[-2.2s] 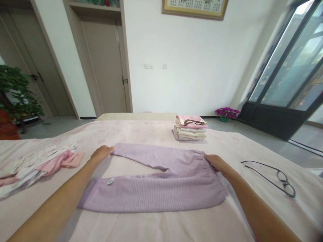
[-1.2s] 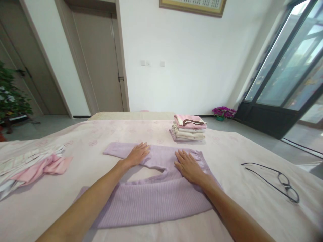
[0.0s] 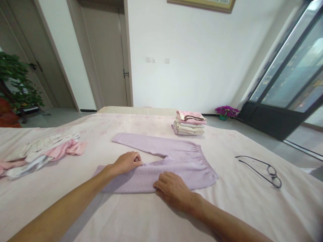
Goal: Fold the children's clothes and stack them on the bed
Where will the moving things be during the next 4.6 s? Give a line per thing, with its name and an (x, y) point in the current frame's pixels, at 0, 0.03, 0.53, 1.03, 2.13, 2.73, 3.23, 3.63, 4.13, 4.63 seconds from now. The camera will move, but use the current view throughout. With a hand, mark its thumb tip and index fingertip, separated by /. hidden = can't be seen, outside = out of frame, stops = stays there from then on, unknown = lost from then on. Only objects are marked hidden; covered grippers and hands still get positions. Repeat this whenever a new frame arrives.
lilac ribbed children's pants: (160, 168) (161, 168) (160, 170) (160, 169) (160, 168) (161, 169) (160, 169) (159, 167) (154, 146) (158, 145)
left hand: (141, 162)/(139, 163) (142, 163)/(139, 163) (134, 164)/(131, 168) (100, 188)/(96, 184) unknown
right hand: (157, 193)/(157, 191) (157, 190)/(158, 190) (169, 183)/(165, 186) (188, 173)/(188, 159) (217, 186)/(206, 183) (190, 176)/(184, 163) (204, 176)/(198, 166) (218, 183)/(209, 178) (208, 140)/(207, 137) (191, 138)/(192, 138)

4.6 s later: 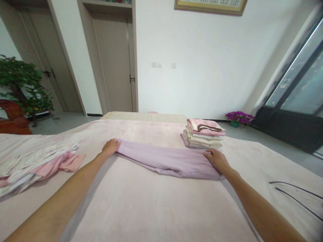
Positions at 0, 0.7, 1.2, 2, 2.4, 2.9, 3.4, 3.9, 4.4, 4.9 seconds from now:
lilac ribbed children's pants: (166, 160) (165, 160) (152, 168) (152, 179) (151, 179) (149, 180) (149, 182) (150, 182) (148, 184) (150, 181)
left hand: (120, 143)/(118, 146) (125, 147)/(122, 147) (91, 151)/(91, 148) (86, 181)/(91, 178) (86, 187)/(91, 183) (80, 185)/(84, 181) (80, 186)/(84, 181) (79, 186)/(85, 182) (110, 210)/(121, 202) (160, 189)/(163, 174)
right hand: (205, 152)/(206, 152) (212, 167)/(217, 167) (216, 164)/(211, 158) (225, 190)/(212, 182) (213, 185)/(207, 180) (221, 195)/(214, 190) (220, 201)/(213, 197) (219, 199)/(212, 195) (205, 211)/(197, 206) (184, 181)/(181, 166)

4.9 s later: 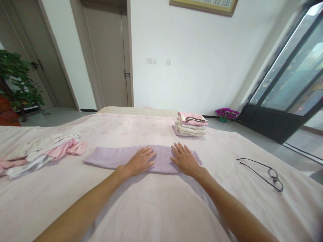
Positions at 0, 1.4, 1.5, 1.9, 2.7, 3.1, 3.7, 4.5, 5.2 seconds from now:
right hand: (172, 158)/(171, 148) (177, 158)/(178, 150) (177, 158)/(178, 150) (177, 158)/(178, 151) (180, 155)/(181, 149) (192, 152)/(196, 151) (192, 151)/(195, 148) (192, 153)/(195, 150) (183, 156)/(182, 148)

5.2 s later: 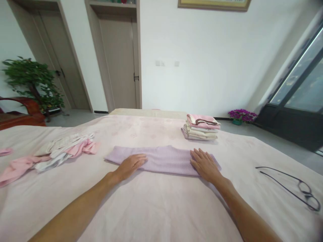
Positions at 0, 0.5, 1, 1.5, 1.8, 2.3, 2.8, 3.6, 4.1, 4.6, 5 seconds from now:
left hand: (142, 162)/(147, 159) (116, 150)/(113, 152) (127, 150)/(127, 147) (118, 149)/(114, 151) (121, 148)/(117, 147) (106, 146)/(103, 148) (112, 147)/(108, 145) (137, 160)/(138, 157) (121, 150)/(121, 150) (112, 150)/(111, 150) (112, 148)/(111, 145)

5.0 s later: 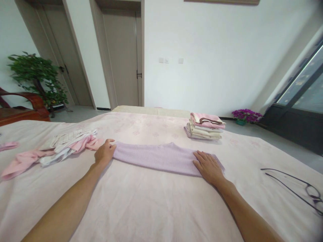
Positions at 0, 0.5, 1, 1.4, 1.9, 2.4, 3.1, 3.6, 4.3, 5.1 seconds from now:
left hand: (115, 144)/(114, 141) (116, 145)/(115, 144) (114, 145)/(114, 143) (114, 144)/(114, 142) (114, 145)/(115, 145) (123, 146)/(124, 142) (135, 157)/(135, 147) (169, 160)/(170, 151) (155, 151)/(153, 143) (142, 149)/(141, 140)
right hand: (195, 162)/(194, 153) (195, 162)/(194, 153) (174, 149)/(172, 147) (156, 145)/(158, 146) (158, 147)/(159, 141) (158, 161)/(160, 150) (198, 162)/(200, 154) (199, 162)/(201, 154) (181, 156)/(183, 147) (198, 158)/(199, 150)

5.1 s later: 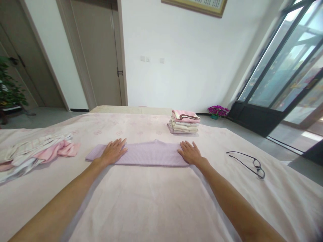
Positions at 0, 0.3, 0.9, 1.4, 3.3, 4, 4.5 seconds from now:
lilac ribbed children's pants: (145, 154) (145, 154) (145, 153) (145, 153) (159, 149) (171, 153) (169, 154)
left hand: (126, 149)/(125, 140) (113, 149)/(111, 142) (87, 151)/(89, 152) (100, 149)/(95, 153) (138, 158)/(137, 147) (146, 162)/(153, 156) (148, 163)/(155, 161)
right hand: (179, 150)/(180, 143) (162, 156)/(161, 146) (151, 165)/(149, 153) (151, 165)/(149, 153) unknown

